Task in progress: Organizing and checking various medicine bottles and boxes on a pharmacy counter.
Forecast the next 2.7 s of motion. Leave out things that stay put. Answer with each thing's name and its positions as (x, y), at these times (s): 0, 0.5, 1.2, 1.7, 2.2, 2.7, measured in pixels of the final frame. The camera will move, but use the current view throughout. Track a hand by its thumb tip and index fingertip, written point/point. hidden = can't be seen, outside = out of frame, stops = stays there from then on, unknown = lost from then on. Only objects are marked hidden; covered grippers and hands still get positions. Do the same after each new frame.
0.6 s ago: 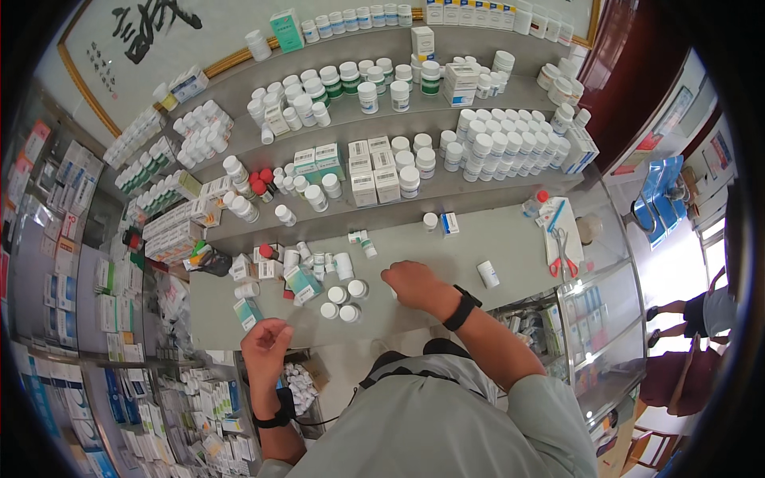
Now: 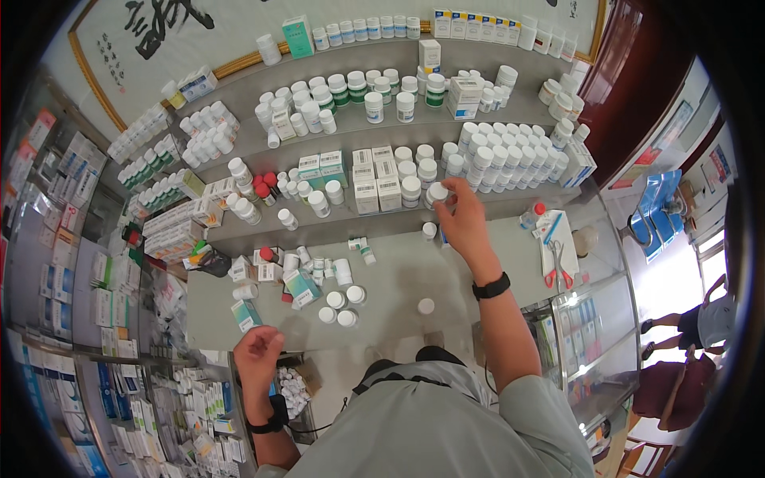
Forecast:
slim white medicine bottle: (484, 284) (484, 284) (475, 285) (478, 223) (458, 181) (458, 178)
left hand: (279, 335)/(274, 330) (274, 336)/(269, 332) (290, 329)/(285, 324) (285, 339)/(281, 333) (277, 357)/(270, 353) (278, 355)/(272, 351)
right hand: (437, 202)/(443, 183) (500, 212)/(505, 193) (474, 293)/(474, 267) (469, 228)/(487, 211) (452, 190)/(463, 177) (461, 199)/(461, 194)

